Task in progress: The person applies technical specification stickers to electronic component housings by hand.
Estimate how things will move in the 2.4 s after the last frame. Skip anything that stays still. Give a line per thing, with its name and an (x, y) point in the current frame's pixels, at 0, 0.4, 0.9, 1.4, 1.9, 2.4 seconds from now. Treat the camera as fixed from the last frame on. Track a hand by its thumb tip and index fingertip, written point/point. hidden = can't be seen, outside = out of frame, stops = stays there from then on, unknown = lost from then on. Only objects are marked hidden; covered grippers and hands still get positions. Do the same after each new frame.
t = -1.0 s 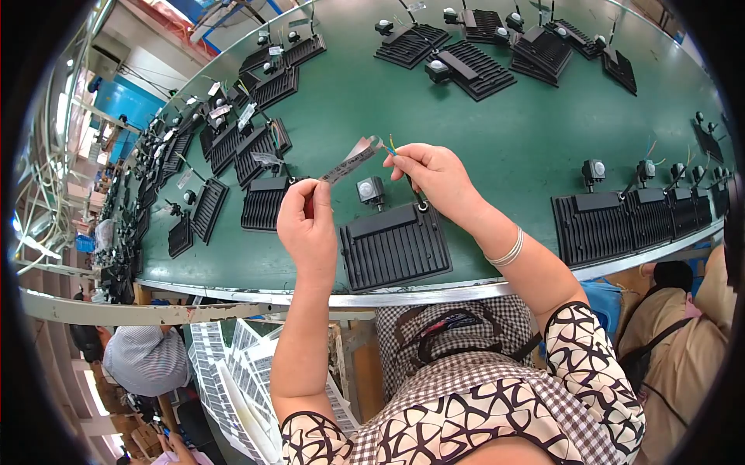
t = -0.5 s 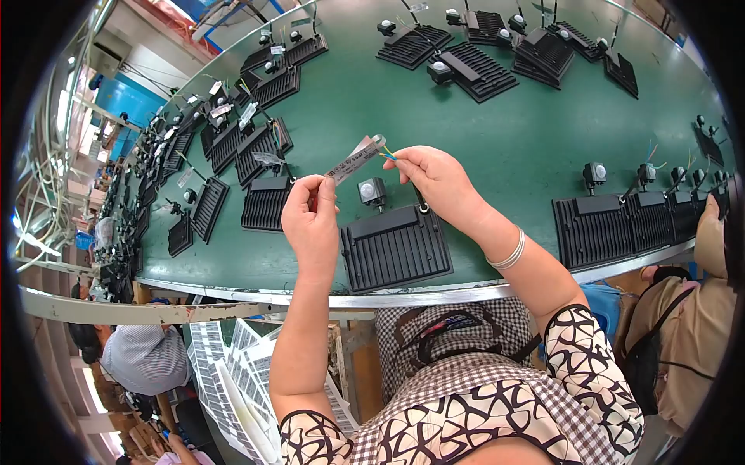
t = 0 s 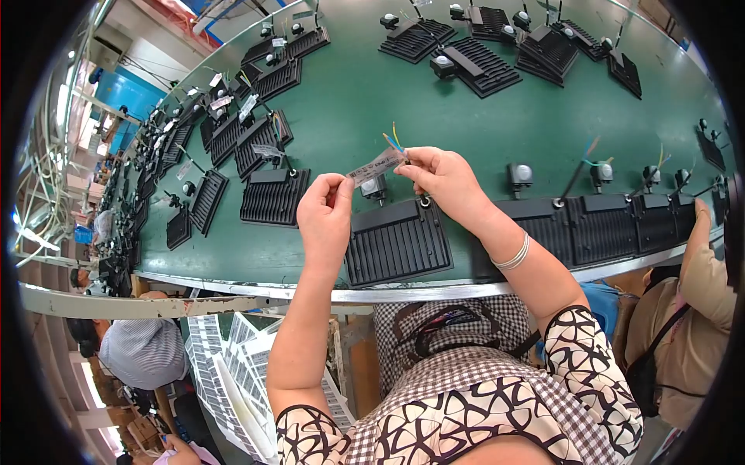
gray printed specification sticker: (375, 166) (384, 172) (392, 189) (383, 195) (387, 186) (385, 188)
left hand: (349, 179)/(349, 185) (360, 182)/(359, 187) (363, 195)/(359, 200) (358, 202)/(356, 206) (308, 200)/(309, 206) (376, 242)/(362, 227)
right hand: (403, 171)/(400, 160) (409, 181)/(404, 157) (411, 199)/(409, 171) (405, 190)/(404, 187) (409, 182)/(408, 182) (402, 189)/(401, 190)

